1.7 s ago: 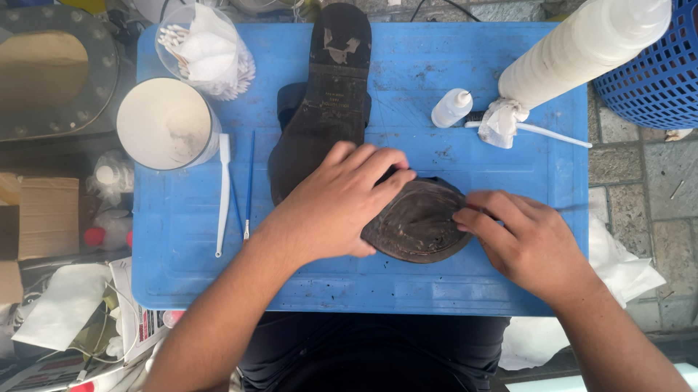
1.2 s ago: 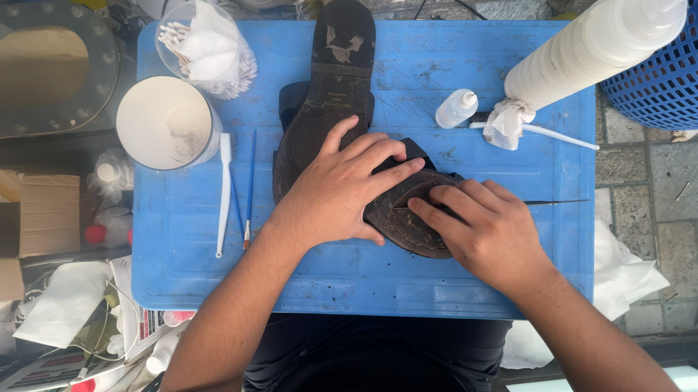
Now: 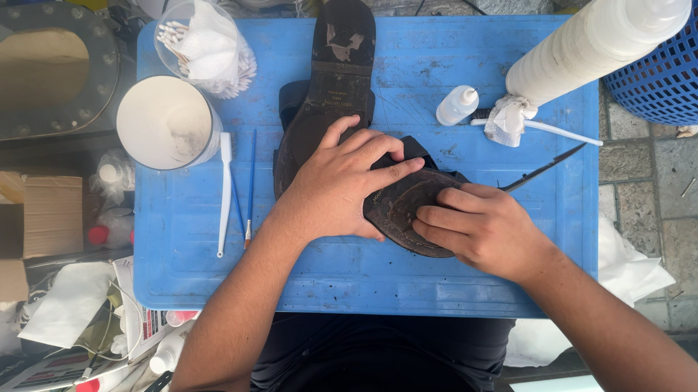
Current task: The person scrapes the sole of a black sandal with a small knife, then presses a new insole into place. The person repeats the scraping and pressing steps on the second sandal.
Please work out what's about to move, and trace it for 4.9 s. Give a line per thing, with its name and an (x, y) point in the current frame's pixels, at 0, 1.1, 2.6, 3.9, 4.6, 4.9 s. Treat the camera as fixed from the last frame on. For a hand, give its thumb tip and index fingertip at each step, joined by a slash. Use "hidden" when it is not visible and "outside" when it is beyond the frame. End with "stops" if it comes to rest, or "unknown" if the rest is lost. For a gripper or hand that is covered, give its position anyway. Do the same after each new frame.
thin black double-ended knife: (502, 191) (493, 182) (548, 186) (516, 174) (542, 181) (513, 199)
left hand: (374, 244)/(420, 170) (378, 243)/(423, 169) (383, 244)/(431, 163) (380, 245)/(429, 164) (372, 238)/(425, 160) (366, 187)/(421, 163)
right hand: (440, 240)/(421, 226) (436, 234)/(420, 225) (488, 244)/(475, 230) (472, 239)/(452, 232) (490, 224)/(479, 220) (460, 236)/(450, 229)

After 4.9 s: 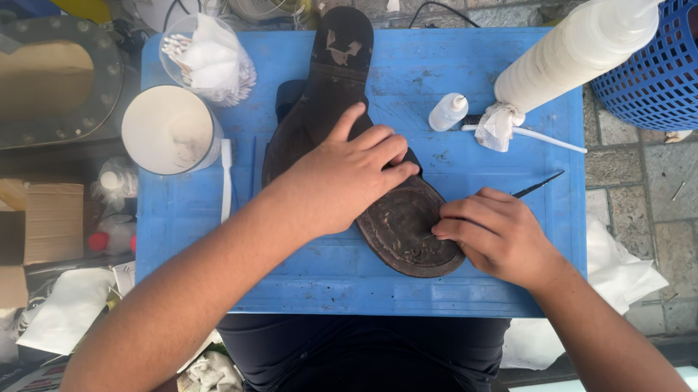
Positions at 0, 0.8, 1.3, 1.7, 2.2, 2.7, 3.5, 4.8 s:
black sandal with brown worn sole: (376, 196) (371, 156) stops
thin black double-ended knife: (504, 200) (488, 209) (452, 198) (442, 190) (438, 186) (439, 192) (439, 192) (435, 183)
left hand: (362, 188)/(415, 165) (372, 100)/(334, 46) (395, 118)/(341, 41) (394, 120)/(342, 44) (395, 126)/(340, 47) (395, 127)/(345, 47) stops
right hand: (453, 237)/(444, 229) (431, 240)/(420, 232) (392, 224)/(375, 214) (387, 233)/(368, 221) (387, 232)/(368, 218) (385, 236)/(366, 223) (389, 243)/(370, 229) (385, 237)/(368, 225)

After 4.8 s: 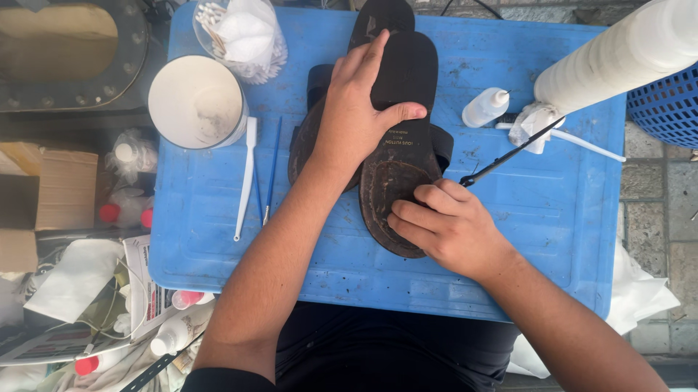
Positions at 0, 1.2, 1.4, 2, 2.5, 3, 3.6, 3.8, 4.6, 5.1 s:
black sandal with brown worn sole: (402, 144) (403, 144) (403, 147) (396, 145) (393, 187) (404, 202) (410, 231) (402, 232) (395, 242) (394, 241)
thin black double-ended knife: (469, 181) (482, 191) (483, 191) (558, 197) (571, 201) (573, 202) (513, 200) (507, 199) (467, 191) (454, 188)
left hand: (427, 118)/(387, 31) (429, 120)/(387, 31) (428, 121)/(385, 32) (415, 107)/(355, 27) (390, 245)/(419, 135) (415, 259)/(425, 150) (434, 208)/(365, 131) (418, 197)/(387, 134) (398, 124)/(390, 127) (399, 121)/(383, 135)
right hand: (411, 232)/(394, 218) (433, 251)/(412, 235) (440, 252)/(419, 241) (487, 230)/(470, 216) (515, 188)/(525, 187) (526, 188)/(537, 182) (467, 174)/(469, 166) (458, 166)/(461, 159) (428, 162)/(434, 161) (425, 163)/(431, 164)

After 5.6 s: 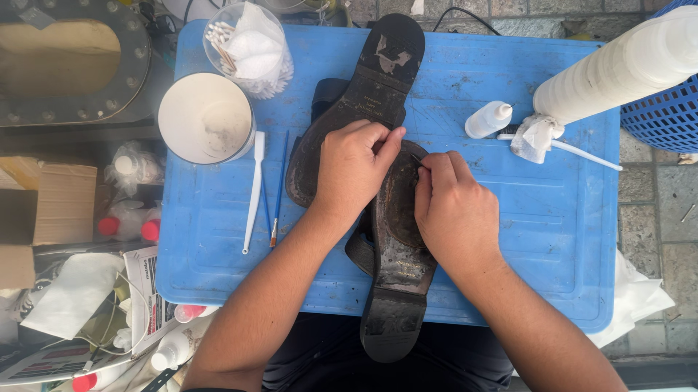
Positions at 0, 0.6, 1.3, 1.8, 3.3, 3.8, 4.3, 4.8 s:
thin black double-ended knife: (447, 198) hidden hidden (447, 224) (479, 200) (483, 201) (476, 205) (479, 223)
right hand: (424, 172)/(427, 171) (423, 171)/(430, 170) (413, 175)/(419, 171) (407, 184)/(411, 170) (413, 187)/(414, 180) (419, 199)/(411, 190) (417, 204)/(410, 197) (420, 234)/(409, 226)

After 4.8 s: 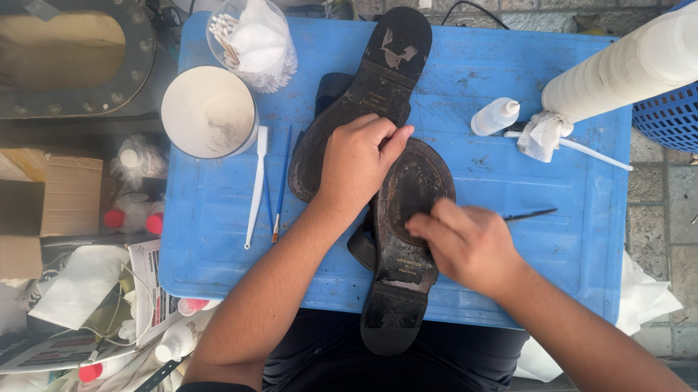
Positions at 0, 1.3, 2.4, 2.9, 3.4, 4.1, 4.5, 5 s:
black sandal with brown worn sole: (405, 247) (404, 247) (608, 360) (612, 364) (616, 369) (400, 253) (403, 259) (415, 251)
thin black double-ended knife: (485, 221) (487, 210) hidden hidden hidden (572, 233) stops
black oval sole pad: hidden hidden hidden hidden (276, 60) (465, 180) (438, 202) (431, 198)
left hand: (412, 130)/(392, 143) (413, 132)/(396, 142) (610, 340)/(613, 321) (301, 98)/(257, 42) (248, 102)/(238, 89) (446, 314)/(420, 239) (378, 210)/(373, 179) (407, 160)/(414, 133)
right hand: (425, 231)/(414, 223) (428, 221)/(423, 213) unknown

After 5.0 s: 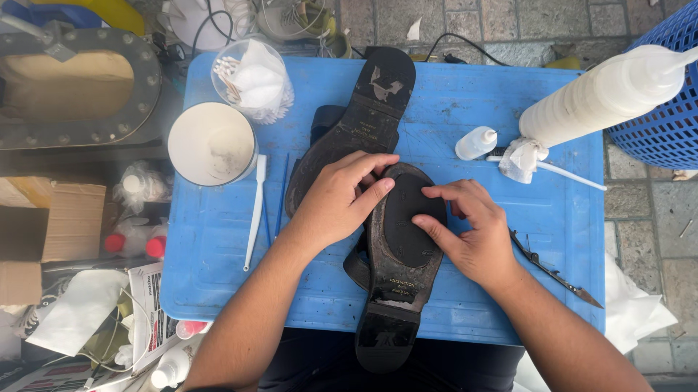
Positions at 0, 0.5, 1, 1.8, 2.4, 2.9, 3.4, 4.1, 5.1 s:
black oval sole pad: (413, 219) (442, 193) (412, 222) (415, 227) (413, 228) (415, 222) (414, 221) (417, 218) (419, 217)
left hand: (390, 184)/(396, 159) (406, 210)/(390, 204) (395, 179)/(392, 162) (400, 197)/(399, 166) (401, 195)/(408, 179) (402, 234)/(416, 180) (397, 250)/(418, 181) (411, 227)/(407, 190) (400, 246)/(408, 187)
right hand: (417, 224)/(428, 195) (455, 214)/(479, 181) (424, 241)/(427, 209) (419, 241)/(430, 202) (401, 266)/(408, 205) (429, 261)/(413, 207) (434, 253)/(420, 197) (439, 215)/(435, 193) (438, 241)/(425, 194)

